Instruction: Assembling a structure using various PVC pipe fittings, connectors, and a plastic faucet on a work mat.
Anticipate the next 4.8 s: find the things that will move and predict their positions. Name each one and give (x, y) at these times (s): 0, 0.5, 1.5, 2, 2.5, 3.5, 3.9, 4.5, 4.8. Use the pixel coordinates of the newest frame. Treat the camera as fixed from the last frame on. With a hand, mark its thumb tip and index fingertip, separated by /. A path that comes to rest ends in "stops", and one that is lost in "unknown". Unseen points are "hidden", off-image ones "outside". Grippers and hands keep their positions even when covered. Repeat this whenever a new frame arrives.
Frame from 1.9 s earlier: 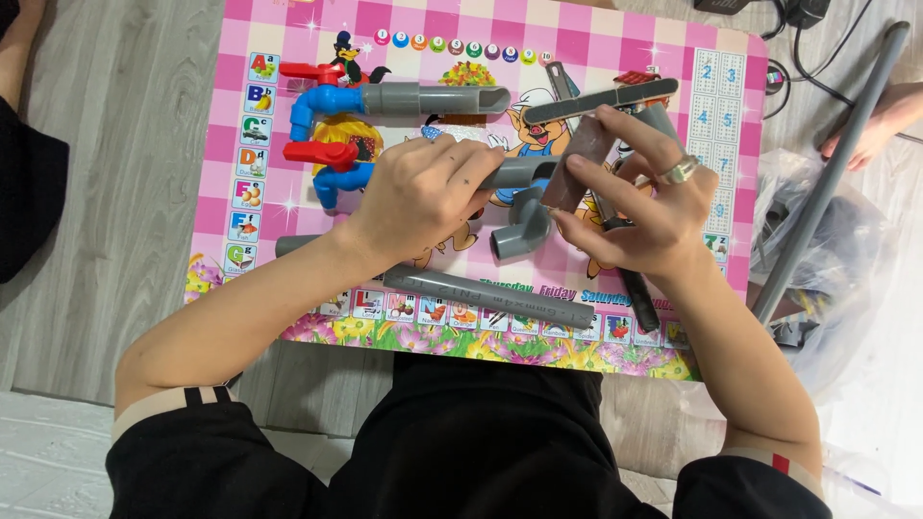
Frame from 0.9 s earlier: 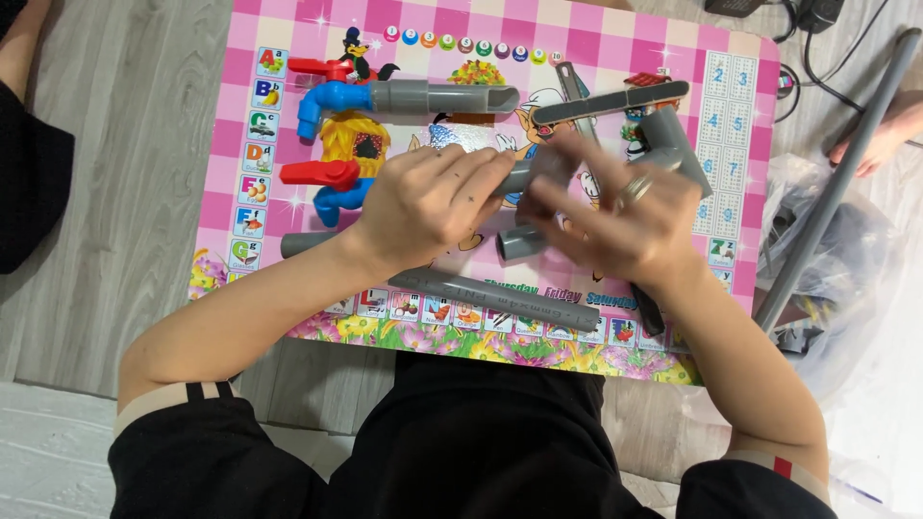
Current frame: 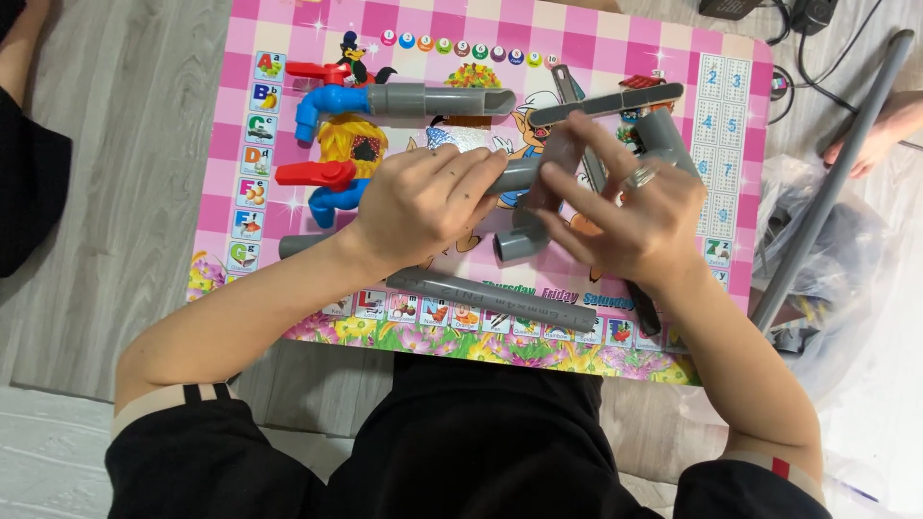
brown sandpaper piece: (555, 169) (524, 204) (535, 188) (519, 205) (549, 169) (597, 157) (576, 187) (566, 177) (568, 198)
left hand: (490, 184)/(499, 151) (499, 188)/(501, 156) (499, 184)/(504, 161) (500, 176)/(501, 159) (488, 176)/(493, 144) (500, 172)/(494, 136) (500, 179)/(503, 143) stops
right hand: (540, 189)/(547, 171) (525, 212)/(518, 205) (531, 205)/(526, 183) (520, 217)/(512, 201) (541, 192)/(542, 171) (579, 172)/(590, 163) (559, 202)/(571, 186) (565, 190)/(568, 178) (559, 214)/(565, 195)

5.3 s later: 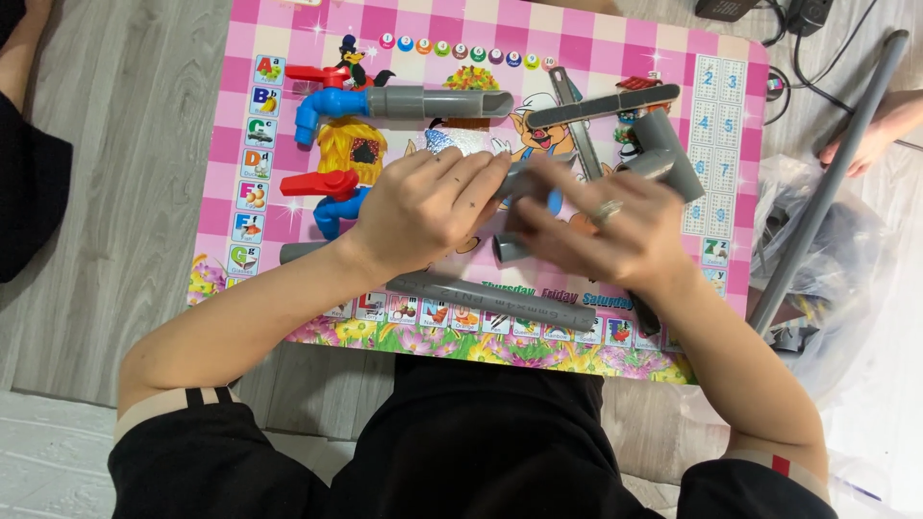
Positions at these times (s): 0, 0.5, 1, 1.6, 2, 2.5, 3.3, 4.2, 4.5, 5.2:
blue faucet with red handle and gray pipe: (437, 190) (436, 193) (438, 195) (434, 192) (435, 195) (434, 196) (437, 194) (441, 216) (436, 211) (436, 198)
brown sandpaper piece: (522, 199) (554, 179) (522, 205) (527, 201) (530, 192) (537, 189) (524, 195) (541, 182) (528, 200) (524, 209)
left hand: (501, 183)/(508, 154) (503, 183)/(507, 152) (505, 190)/(508, 161) (506, 183)/(504, 154) (501, 184)/(504, 154) (488, 182)/(489, 147) (485, 184)/(492, 153) (497, 216)/(505, 180) (492, 208)/(501, 177) (488, 191)/(495, 160)
right hand: (542, 208)/(528, 202) (563, 186)/(554, 180) (539, 212)/(526, 206) (538, 213)/(526, 203) (536, 211)/(525, 195) (534, 191)/(530, 192) (539, 200)/(515, 196) (533, 205)/(532, 190) (528, 225)/(521, 207) (535, 214)/(517, 214)

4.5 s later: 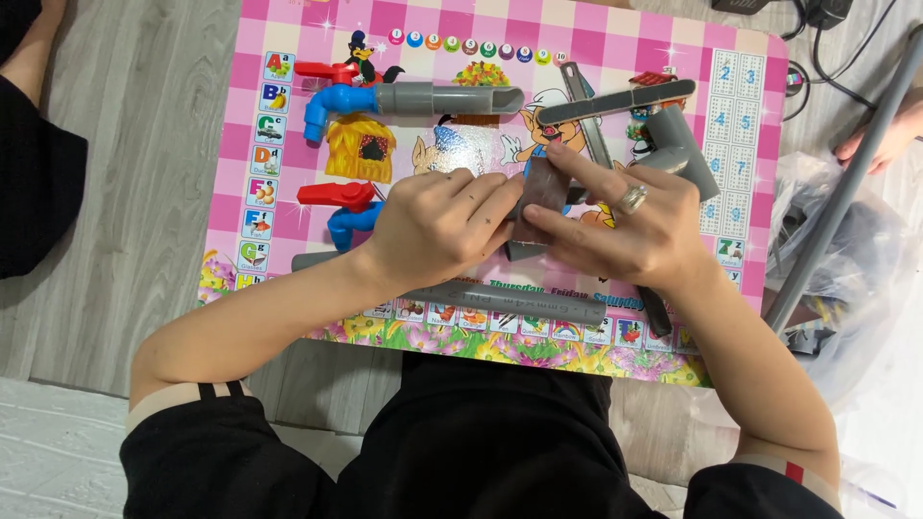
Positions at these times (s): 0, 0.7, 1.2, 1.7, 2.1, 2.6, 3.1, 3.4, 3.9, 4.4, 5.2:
blue faucet with red handle and gray pipe: (447, 211) (447, 197) (451, 204) (454, 209) (449, 200) (448, 186) (459, 172) (463, 180) (462, 185) (455, 189) (454, 188)
brown sandpaper piece: (541, 199) (537, 208) (564, 179) (568, 179) (554, 194) (590, 149) (581, 170) (593, 167) (564, 181) (564, 174) (530, 194)
left hand: (504, 207)/(513, 176) (500, 190)/(508, 159) (505, 198)/(514, 159) (511, 205)/(516, 173) (516, 182)/(522, 162) (513, 181)/(522, 149) (515, 175)/(514, 135) (522, 188)/(520, 149) (520, 191)/(514, 152) (516, 185)/(522, 146) (517, 179)/(522, 151)
right hand: (540, 225)/(534, 207) (548, 213)/(530, 213) (561, 196)/(557, 189) (549, 198)/(558, 192) (563, 208)/(536, 205) (586, 162)/(574, 154) (577, 190)/(576, 174) (586, 190)/(591, 169) (565, 201)/(563, 181) (557, 193)/(556, 171) (534, 213)/(522, 198)

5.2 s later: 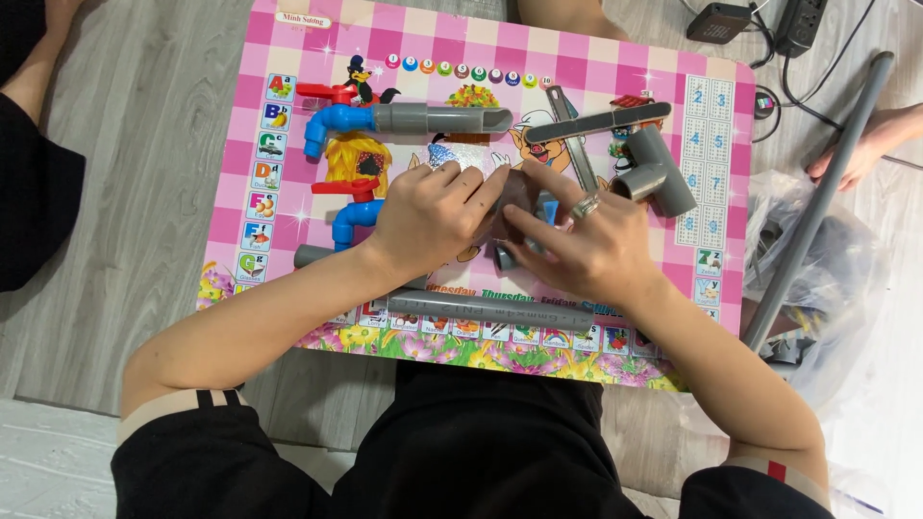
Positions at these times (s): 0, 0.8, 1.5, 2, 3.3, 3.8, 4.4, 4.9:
brown sandpaper piece: (515, 206) (541, 176) (512, 205) (539, 185) (518, 203) stops
left hand: (503, 193)/(506, 167) (491, 186)/(501, 151) (502, 192)/(504, 155) (498, 190)/(496, 148) (508, 199)/(504, 151) (507, 196)/(505, 152) (502, 196)/(511, 157) (502, 184)/(484, 185)
right hand: (519, 224)/(507, 210) (532, 201)/(534, 179) (520, 218)/(514, 210) (545, 204)/(530, 192) (533, 205)/(521, 209) (536, 208)/(527, 214) (524, 212)/(523, 225) (522, 218)/(524, 224)

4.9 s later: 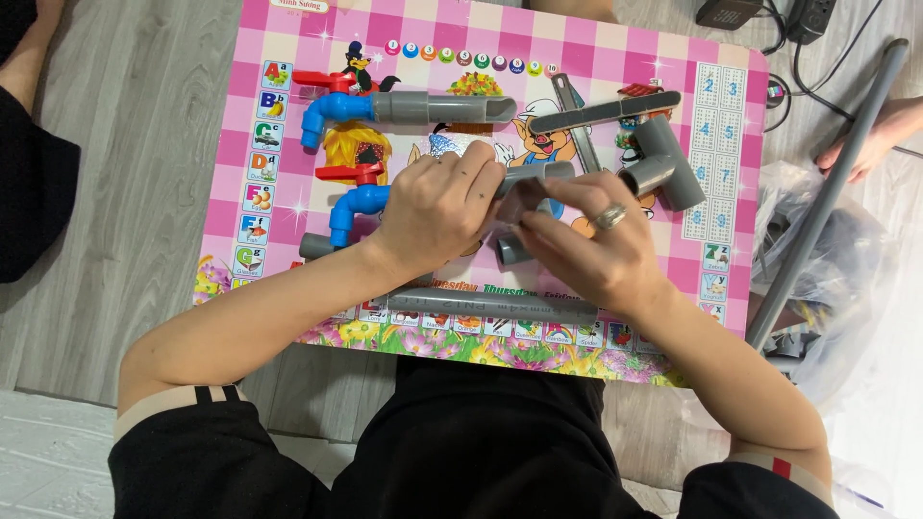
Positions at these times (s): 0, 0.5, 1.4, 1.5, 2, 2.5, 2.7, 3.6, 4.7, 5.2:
brown sandpaper piece: (519, 200) (531, 191) (529, 191) (519, 198) (547, 176) (608, 155) (594, 156) (565, 164) (522, 191) (587, 166)
left hand: (507, 175)/(488, 175) (499, 160)/(488, 161) (502, 169)/(502, 147) (504, 173)/(504, 143) (503, 165)/(499, 122) (505, 158)/(497, 113) (506, 160)/(499, 113) (481, 159)/(498, 127) (487, 178)/(488, 168) (502, 174)/(499, 138)
right hand: (528, 210)/(529, 216) (539, 200)/(544, 209) (536, 201)/(544, 208) (534, 205)/(536, 215) (559, 183)/(561, 189) (591, 173)/(617, 147) (583, 164)/(591, 157) (559, 184)/(564, 167) (533, 207)/(514, 191) (578, 190)/(572, 153)

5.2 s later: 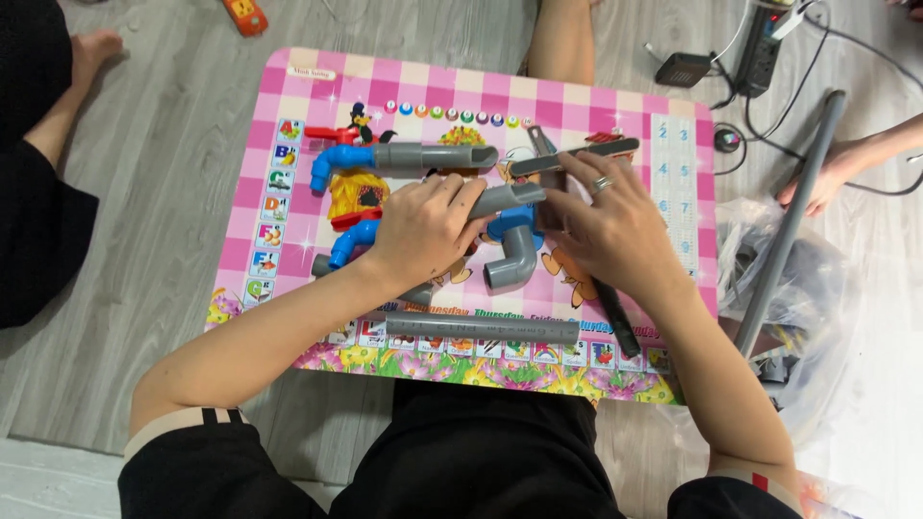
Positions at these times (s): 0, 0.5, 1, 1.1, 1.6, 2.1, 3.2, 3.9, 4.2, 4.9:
gray PVC elbow fitting: (515, 262) (515, 262) (515, 262) (515, 262) (511, 263) (577, 186) (549, 217) (536, 214) (540, 234) (550, 244)
left hand: (486, 212)/(482, 181) (496, 221)/(506, 195) (478, 208)/(489, 174) (473, 206)/(484, 172) (470, 192)/(492, 158) (476, 198)/(485, 170) (476, 208)/(503, 184) (478, 205)/(511, 178) (486, 215)/(520, 193) (490, 225)/(526, 194)
right hand: (553, 224)/(544, 192) (509, 230)/(509, 206) (584, 178)/(582, 178) (567, 202)/(590, 221) (490, 307)/(495, 245) (573, 217)/(559, 213) (536, 222)/(540, 237) (522, 244)/(512, 220) (507, 247)/(522, 211) (505, 241)/(514, 222)

